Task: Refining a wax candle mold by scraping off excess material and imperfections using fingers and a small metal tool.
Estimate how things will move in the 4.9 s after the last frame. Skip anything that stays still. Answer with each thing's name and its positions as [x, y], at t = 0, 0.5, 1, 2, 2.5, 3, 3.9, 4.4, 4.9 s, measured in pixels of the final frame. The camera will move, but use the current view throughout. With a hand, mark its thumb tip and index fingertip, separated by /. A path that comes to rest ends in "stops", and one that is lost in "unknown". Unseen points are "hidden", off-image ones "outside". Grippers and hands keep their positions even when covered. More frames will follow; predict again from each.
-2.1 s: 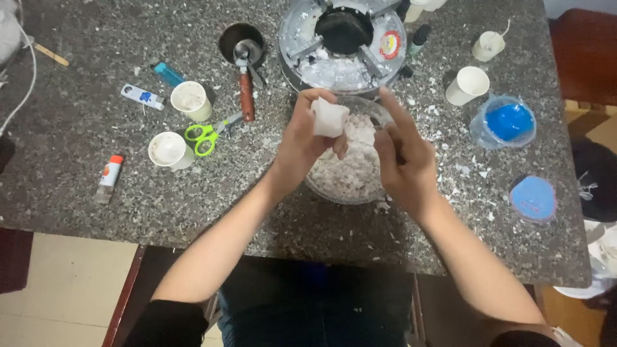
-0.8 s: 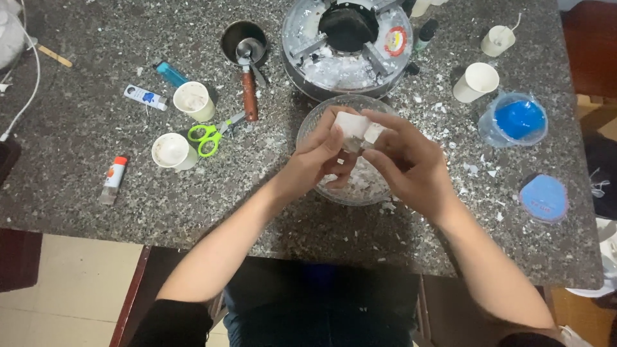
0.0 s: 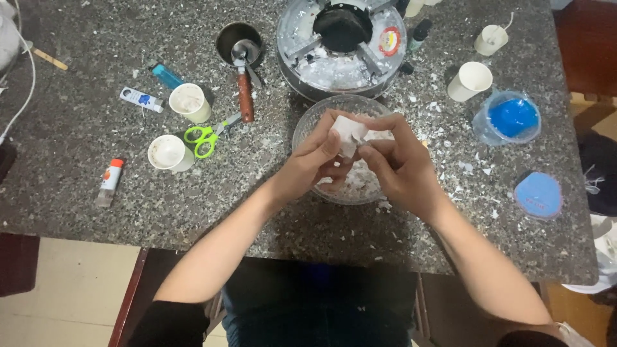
white wax candle: [348, 134] [346, 134] [347, 130] [345, 130] [347, 131] [347, 133] [342, 114] [347, 122] [349, 125]
left hand: [335, 130]/[361, 127] [346, 138]/[356, 126] [344, 139]/[353, 124] [349, 140]/[356, 128] [352, 140]/[355, 130] [361, 148]/[351, 129] [338, 122]/[349, 102] [350, 141]/[351, 108] [351, 144]/[352, 113]
right hand: [363, 149]/[362, 124] [368, 144]/[358, 125] [361, 152]/[357, 115] [364, 145]/[356, 123] [367, 143]/[356, 122] [368, 139]/[354, 121] [372, 142]/[365, 109] [368, 151]/[364, 111] [370, 154]/[364, 116]

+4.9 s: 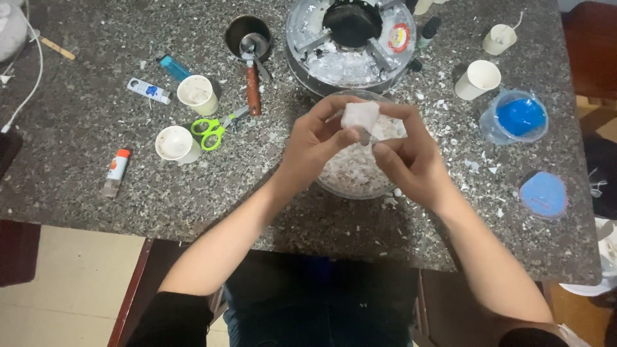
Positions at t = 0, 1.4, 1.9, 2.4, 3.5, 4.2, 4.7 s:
white wax candle: [361, 118] [362, 115] [361, 118] [358, 113] [360, 114] [356, 105] [361, 114]
left hand: [363, 137]/[364, 106] [357, 126]/[362, 104] [359, 129]/[363, 105] [356, 122]/[359, 104] [346, 119]/[359, 99] [357, 123]/[353, 81] [369, 137]/[363, 98]

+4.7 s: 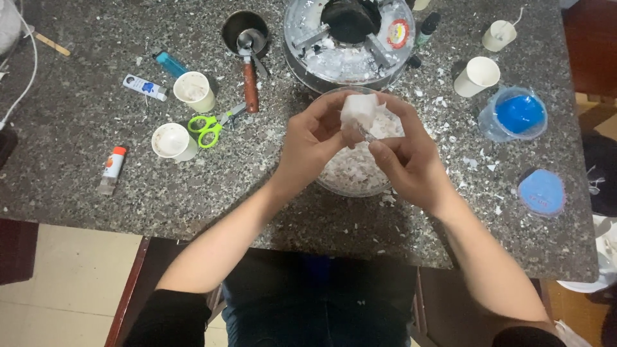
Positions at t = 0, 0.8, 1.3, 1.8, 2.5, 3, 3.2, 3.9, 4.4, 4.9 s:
white wax candle: [359, 111] [358, 112] [347, 102] [357, 111] [355, 133] [357, 133] [356, 132] [351, 126] [358, 110] [355, 111]
small metal scraping tool: [368, 136] [367, 132] [382, 118] [381, 118] [378, 122] [376, 126] [376, 127] [382, 132] [372, 129] [369, 129]
left hand: [366, 134]/[360, 95] [366, 131]/[356, 90] [361, 121]/[343, 86] [372, 131]/[368, 90] [367, 156]/[356, 118] [362, 149]/[372, 118] [363, 149]/[365, 120] [369, 157]/[362, 120] [360, 133]/[364, 85] [358, 135]/[359, 88]
right hand: [375, 143]/[376, 96] [373, 142]/[373, 100] [386, 134]/[381, 115] [389, 125]/[378, 128] [386, 129]/[376, 139] [382, 130]/[376, 144] [382, 133]/[376, 148] [395, 128]/[379, 152] [377, 133]/[375, 99] [372, 131]/[364, 97]

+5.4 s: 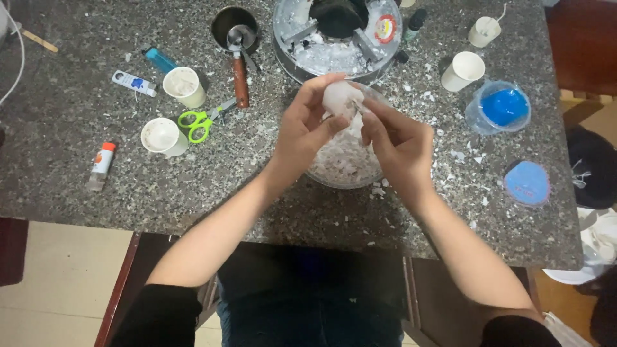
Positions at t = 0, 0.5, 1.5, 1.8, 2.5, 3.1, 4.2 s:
white wax candle: [341, 99] [346, 99] [348, 105] [346, 107] [346, 108] [341, 99] [344, 112]
small metal scraping tool: [362, 108] [368, 104] [378, 105] [372, 106] [365, 113] [381, 106] [371, 111]
left hand: [348, 119]/[340, 74] [351, 116]/[351, 81] [357, 126]/[356, 80] [357, 128]/[353, 81] [358, 129]/[351, 80] [343, 113]/[347, 70] [355, 131]/[346, 88]
right hand: [366, 115]/[360, 98] [380, 113]/[369, 126] [392, 113]/[376, 126] [383, 116]/[373, 129] [373, 115]/[366, 141] [391, 109]/[376, 130] [376, 117]/[373, 131]

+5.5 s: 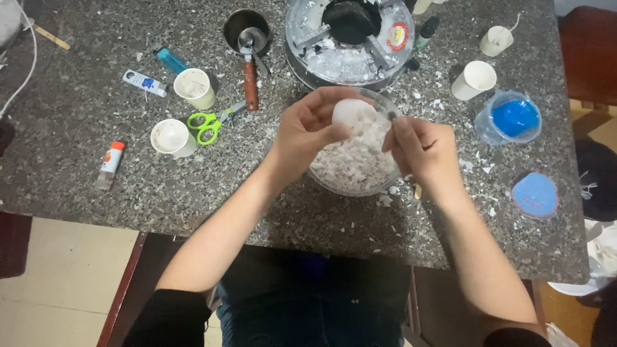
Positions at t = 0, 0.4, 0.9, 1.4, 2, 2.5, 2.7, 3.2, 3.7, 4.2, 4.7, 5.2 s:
white wax candle: [354, 117] [347, 111] [351, 120] [352, 122] [352, 122] [354, 125] [354, 128] [354, 124] [353, 125] [353, 125] [347, 111] [310, 83]
small metal scraping tool: [392, 117] [385, 119] [369, 128] [371, 127] [367, 137] [367, 139] [372, 136] [367, 140] [369, 138] [366, 141] [371, 114] [375, 67]
left hand: [357, 133]/[359, 91] [332, 100]/[357, 81] [355, 136]/[367, 94] [352, 131]/[352, 111] [334, 107]/[364, 113] [336, 109]/[358, 115] [336, 109]/[361, 118] [333, 109]/[360, 114] [331, 108]/[362, 117] [330, 109]/[359, 117] [330, 98]/[351, 104] [294, 81]/[312, 75]
right hand: [398, 120]/[382, 151] [385, 124]/[379, 106] [377, 134]/[373, 106] [376, 134]/[369, 115] [371, 142]/[372, 110] [372, 145]/[372, 112] [376, 142]/[373, 113] [371, 144]/[370, 109] [372, 144]/[367, 108] [371, 147]/[367, 113] [382, 129]/[369, 113] [363, 80]/[338, 74]

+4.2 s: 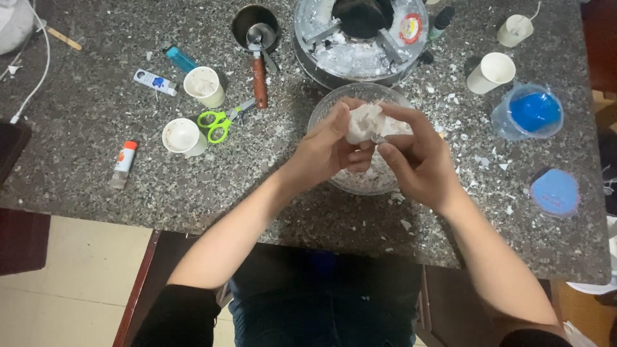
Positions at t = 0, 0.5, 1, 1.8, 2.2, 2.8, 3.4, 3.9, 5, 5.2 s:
white wax candle: [365, 123] [359, 108] [321, 80] [343, 86] [363, 104] [364, 107] [366, 118] [362, 106] [362, 106] [365, 112]
small metal scraping tool: [379, 140] [384, 111] [390, 64] [383, 103] [381, 118] [377, 125] [384, 108] [375, 122] stops
left hand: [342, 108]/[372, 115] [342, 96]/[364, 101] [305, 79]/[323, 72] [351, 106]/[346, 69] [371, 121]/[370, 83] [371, 127]/[366, 95] [379, 137]/[373, 106] [368, 124]/[365, 92] [371, 124]/[368, 92] [375, 131]/[374, 98]
right hand: [384, 146]/[380, 111] [396, 127]/[382, 110] [377, 78]/[351, 72] [382, 107]/[373, 92] [385, 121]/[381, 85] [383, 131]/[377, 99] [389, 118]/[383, 111] [383, 130]/[373, 93] [387, 131]/[375, 94] [388, 132]/[379, 103]

